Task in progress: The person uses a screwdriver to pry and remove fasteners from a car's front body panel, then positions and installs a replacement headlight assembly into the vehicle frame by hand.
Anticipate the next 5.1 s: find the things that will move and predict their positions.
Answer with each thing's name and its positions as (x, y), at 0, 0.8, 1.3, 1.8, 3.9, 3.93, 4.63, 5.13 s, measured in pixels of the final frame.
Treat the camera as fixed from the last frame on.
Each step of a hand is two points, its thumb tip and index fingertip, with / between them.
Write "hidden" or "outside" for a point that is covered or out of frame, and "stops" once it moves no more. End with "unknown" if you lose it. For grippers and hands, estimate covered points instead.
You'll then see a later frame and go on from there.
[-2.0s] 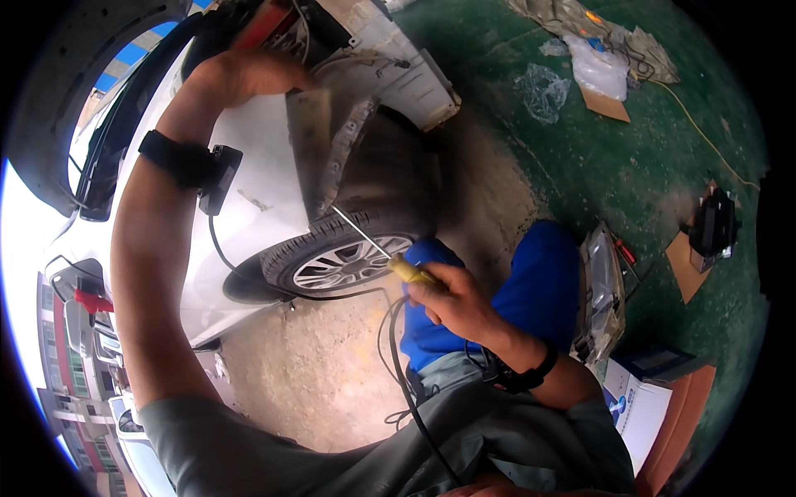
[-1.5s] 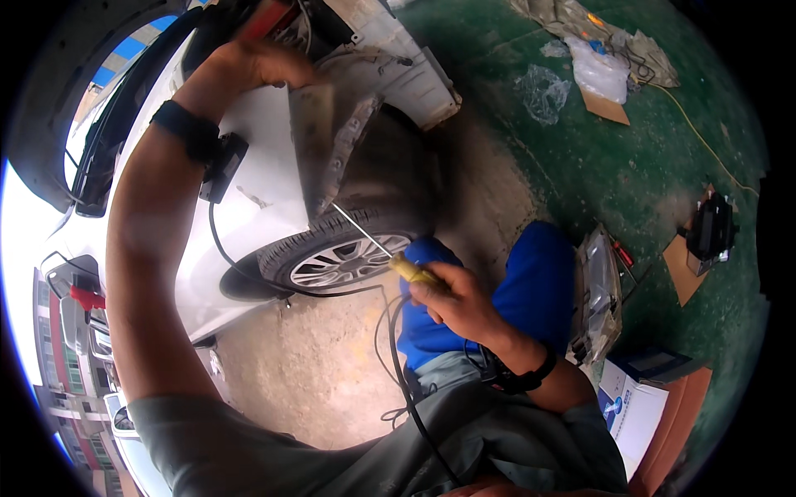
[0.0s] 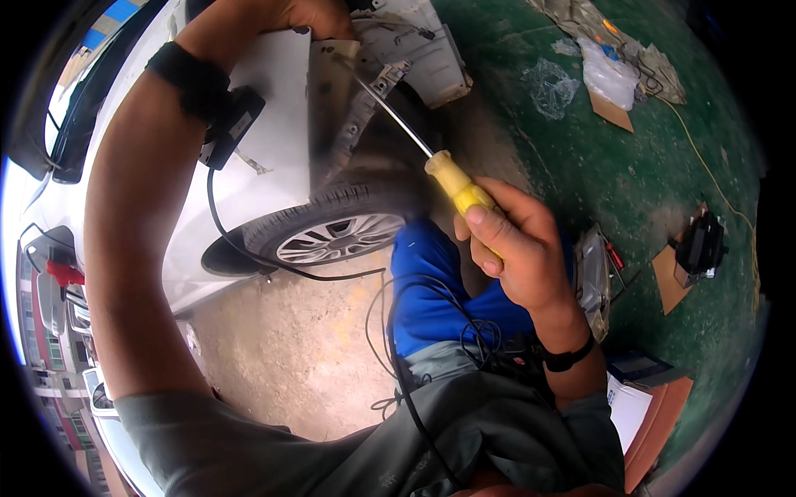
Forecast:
yellow-handled screwdriver: (440, 165) (453, 164) (410, 168) (447, 163) (441, 160) (444, 157) (450, 150) (443, 151)
left hand: (313, 72)/(338, 74) (351, 60)/(355, 67) (326, 67)/(329, 68) (357, 61)/(350, 68) (344, 61)/(339, 65) (345, 60)/(341, 65) (331, 59)/(341, 53) unknown
right hand: (475, 209)/(453, 188) (501, 192)/(466, 197) (456, 185)/(395, 211) (463, 195)/(490, 189) (474, 212)/(474, 159) (491, 202)/(474, 159) (519, 202)/(495, 179) (501, 210)/(501, 170)

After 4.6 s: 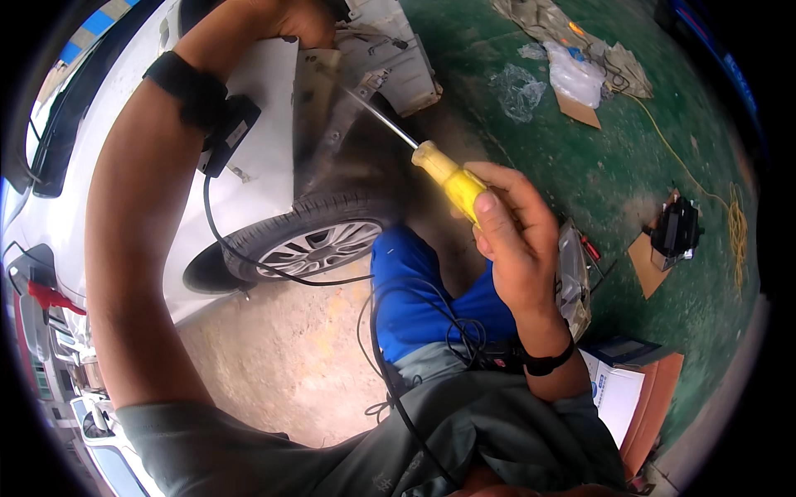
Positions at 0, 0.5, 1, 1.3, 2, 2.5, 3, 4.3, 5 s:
right hand: (495, 198)/(470, 179) (480, 206)/(476, 170) (472, 203)/(469, 185) (470, 204)/(473, 182) (483, 192)/(486, 175) (480, 195)/(486, 171) (481, 193)/(484, 176) (474, 196)/(475, 180) (477, 199)/(473, 181)

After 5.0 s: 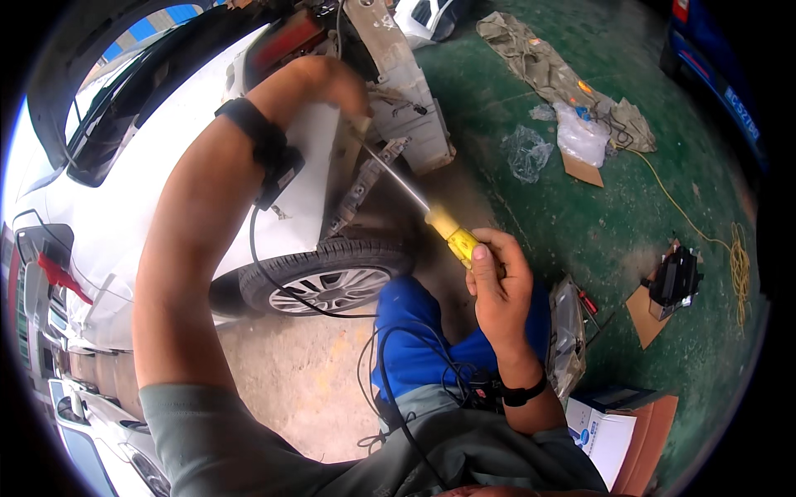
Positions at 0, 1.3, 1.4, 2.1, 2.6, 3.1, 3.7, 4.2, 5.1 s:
yellow-handled screwdriver: (435, 216) (438, 215) (440, 216) (445, 216) (446, 213) (449, 216) (486, 247) (534, 254) (503, 287)
left hand: (366, 121)/(347, 120) (350, 126)/(347, 122) (350, 123)/(346, 121) (368, 115)/(349, 110) (343, 96)/(348, 95) (372, 64)/(371, 55) (355, 150)/(354, 142) (403, 166)/(393, 155) (479, 293)/(490, 281)
right hand: (476, 252)/(474, 237) (459, 258)/(474, 234) (458, 259)/(473, 234) (471, 253)/(479, 230) (471, 249)/(477, 228) (472, 249)/(478, 228) (522, 268)/(512, 256) (521, 292)/(512, 277) (488, 294)/(481, 290)

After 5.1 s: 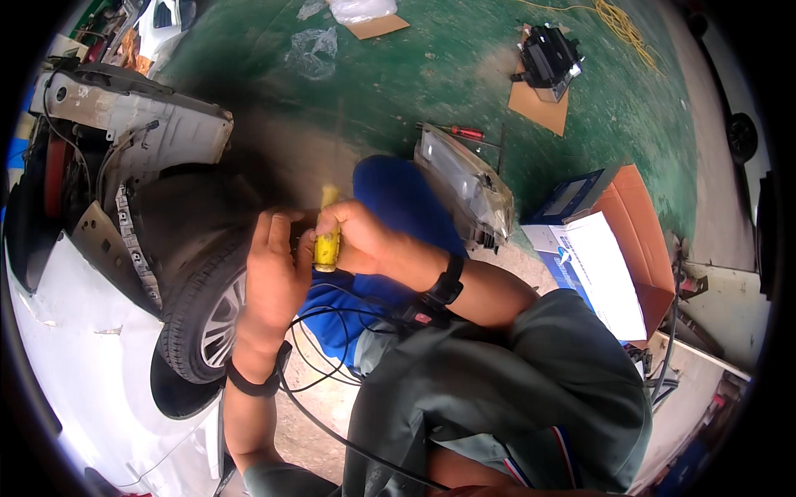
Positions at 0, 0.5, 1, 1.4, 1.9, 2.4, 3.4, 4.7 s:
yellow-handled screwdriver: (328, 205) (418, 118) (521, 175) (528, 164) (530, 152) (321, 112) (68, 216) (78, 221)
left hand: (304, 234)/(301, 216) (207, 221)/(175, 182) (56, 244)/(46, 239) (51, 241)/(49, 246) (51, 243)/(47, 252) (56, 222)/(65, 250) (46, 223)/(62, 247) (43, 235)/(59, 246)
right hand: (319, 224)/(310, 226) (404, 118)/(395, 119) (522, 158)/(520, 159) (526, 153)/(528, 152) (513, 154)/(514, 154) (305, 127)/(294, 131) (77, 241)/(88, 240) (83, 253)/(80, 244)

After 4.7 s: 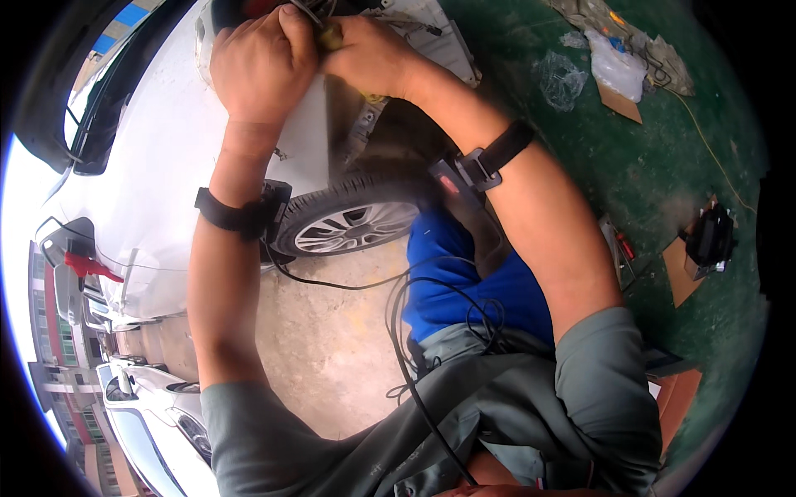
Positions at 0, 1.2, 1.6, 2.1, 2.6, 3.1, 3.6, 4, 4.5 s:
yellow-handled screwdriver: (330, 36) (385, 110) (377, 109) (391, 95) (380, 93) stops
left hand: (290, 9)/(290, 35) (302, 7)/(298, 30) (301, 5)/(298, 30) (306, 2)/(304, 31) (304, 6)/(303, 32) (308, 5)/(306, 30) (326, 84)/(319, 27) (340, 167)/(323, 120) (343, 186)/(325, 144)
right hand: (313, 64)/(309, 54) (369, 123)/(360, 120) (359, 122)/(365, 124) (372, 110)/(365, 108) (361, 110)/(365, 107) (364, 110)/(366, 107) (368, 111)/(356, 102) (364, 113)/(367, 105) (362, 113)/(370, 106)

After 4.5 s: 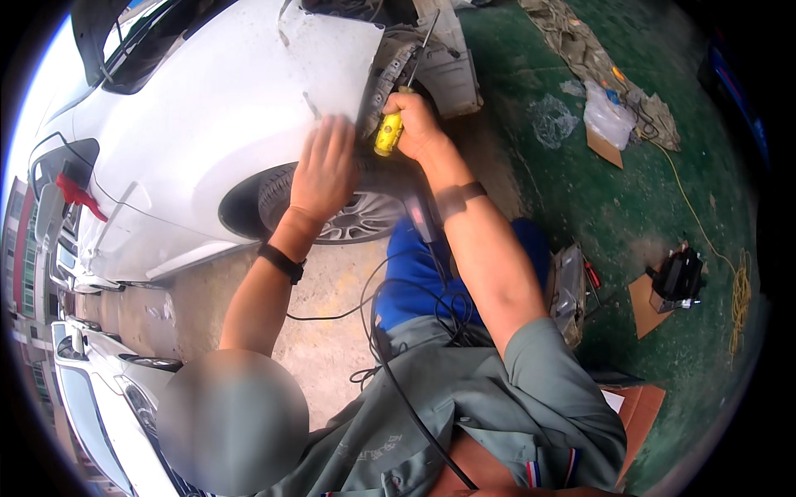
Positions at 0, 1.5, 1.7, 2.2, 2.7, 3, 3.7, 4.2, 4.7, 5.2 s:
yellow-handled screwdriver: (404, 92) (407, 96) (412, 94) (410, 96) (411, 97) (419, 95) (396, 21) (370, 22) (366, 24) (362, 27)
left hand: (352, 165)/(348, 123) outside outside outside outside outside outside outside outside outside
right hand: (384, 106)/(391, 102) (392, 108)/(389, 99) (395, 108)/(389, 98) (394, 108)/(389, 99) (396, 109)/(389, 98) (402, 106)/(395, 93) (381, 34)/(377, 17) (351, 29)/(360, 20) (346, 31)/(360, 17) (348, 26)/(361, 24)

